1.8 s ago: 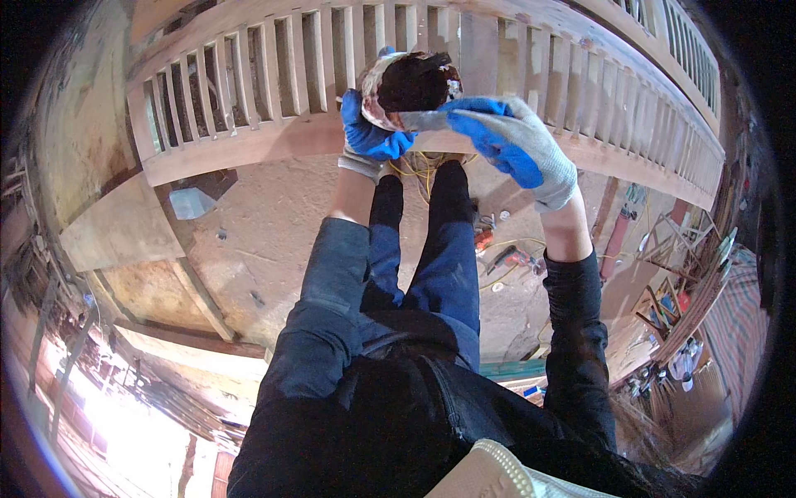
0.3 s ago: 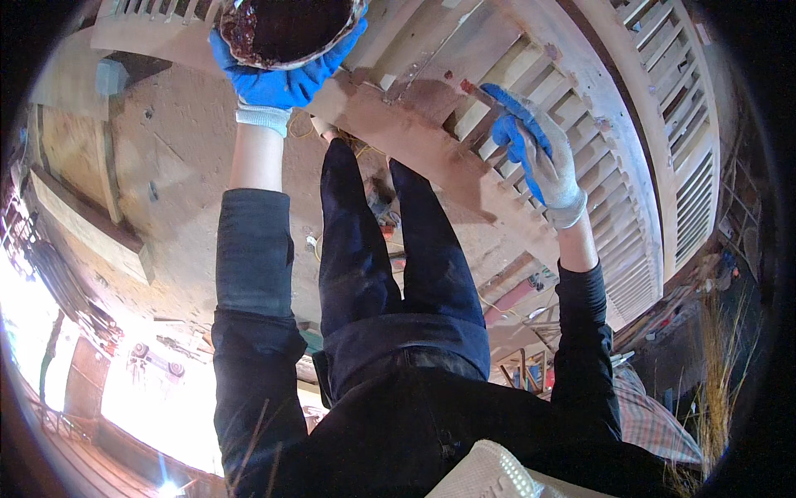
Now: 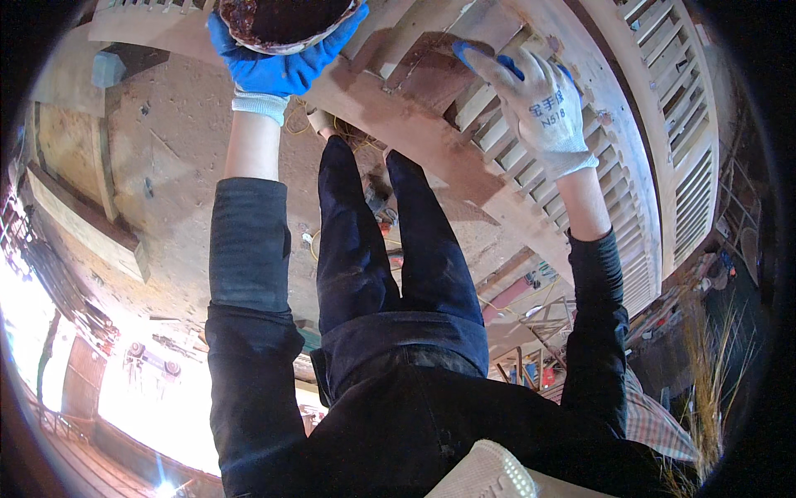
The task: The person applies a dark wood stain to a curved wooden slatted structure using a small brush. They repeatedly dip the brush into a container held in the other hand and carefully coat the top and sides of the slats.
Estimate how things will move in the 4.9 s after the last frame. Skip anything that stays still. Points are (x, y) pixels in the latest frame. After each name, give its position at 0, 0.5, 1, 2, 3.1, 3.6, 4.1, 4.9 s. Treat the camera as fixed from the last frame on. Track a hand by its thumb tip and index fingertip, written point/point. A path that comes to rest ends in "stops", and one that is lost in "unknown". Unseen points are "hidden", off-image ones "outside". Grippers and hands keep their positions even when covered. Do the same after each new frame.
small flat metal putty knife: (458, 52) (455, 36) (468, 46) (465, 31) (478, 27) (472, 7) (471, 34) outside
right hand: (506, 80)/(466, 48) (522, 62)/(471, 38) (537, 60)/(485, 38) (534, 50)/(481, 20) (542, 50)/(490, 22) (524, 46)/(482, 16) (529, 56)/(486, 29) (551, 37)/outside

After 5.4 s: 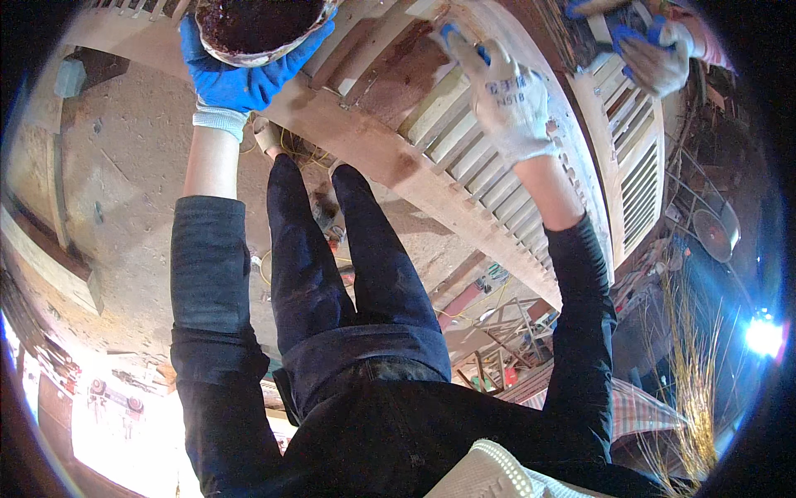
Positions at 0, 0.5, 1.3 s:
small flat metal putty knife: (439, 35) (448, 21) (452, 8)
right hand: (484, 67)/(454, 35) (478, 69)/(453, 27) (484, 58)/(464, 20)

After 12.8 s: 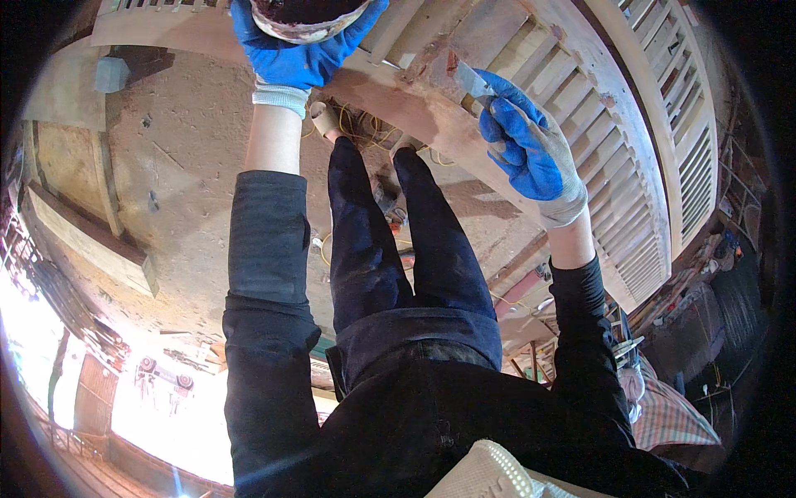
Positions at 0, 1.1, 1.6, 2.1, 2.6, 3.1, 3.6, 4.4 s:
small flat metal putty knife: (473, 81) (421, 89) (412, 89) (414, 93) (417, 81) (426, 83) (432, 72) (409, 71)
right hand: (501, 103)/(473, 82) (453, 131)/(433, 95) (442, 132)/(414, 100) (444, 134)/(424, 97) (440, 128)/(422, 93) (466, 132)/(436, 91) (504, 75)/(450, 65) (460, 73)/(460, 47)

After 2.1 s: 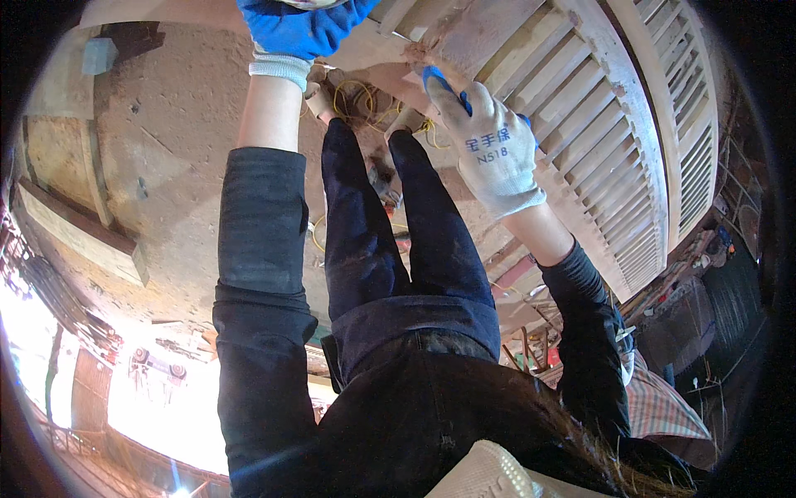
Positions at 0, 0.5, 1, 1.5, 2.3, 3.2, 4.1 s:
round container of dark stain: hidden hidden hidden hidden hidden (233, 159) (68, 138)
small flat metal putty knife: (424, 68) (427, 55) (437, 59) (442, 48) (418, 45) (441, 196) (131, 151)
right hand: (454, 113)/(434, 72) (450, 106)/(432, 68) (476, 112)/(448, 67) (517, 55)/(464, 42) (473, 50)/(473, 24) (462, 216)/(443, 195) (133, 187)/(141, 165)

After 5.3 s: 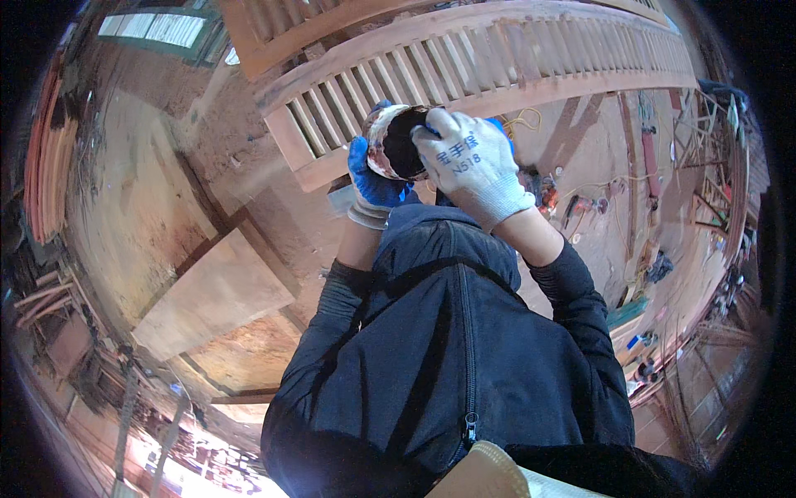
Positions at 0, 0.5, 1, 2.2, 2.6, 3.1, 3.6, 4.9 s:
round container of dark stain: (400, 142) (398, 150) (429, 144) (365, 101) (372, 97) (373, 98) stops
small flat metal putty knife: (423, 129) (418, 160) (449, 159) (524, 81) (524, 80) (486, 31) (482, 34) (468, 40)
left hand: (350, 135)/(387, 105) (346, 139)/(387, 112) (375, 127)/(419, 109) (352, 86)/(381, 75) (356, 78)/(373, 62) (341, 83)/(372, 67) (345, 79)/(378, 63) (341, 82)/(382, 66)
right hand: (427, 154)/(423, 140) (428, 166)/(426, 156) (476, 163)/(463, 151) (536, 86)/(525, 83) (536, 85)/(525, 83) (499, 40)/(492, 32) (499, 57)/(486, 41) (481, 59)/(476, 48)

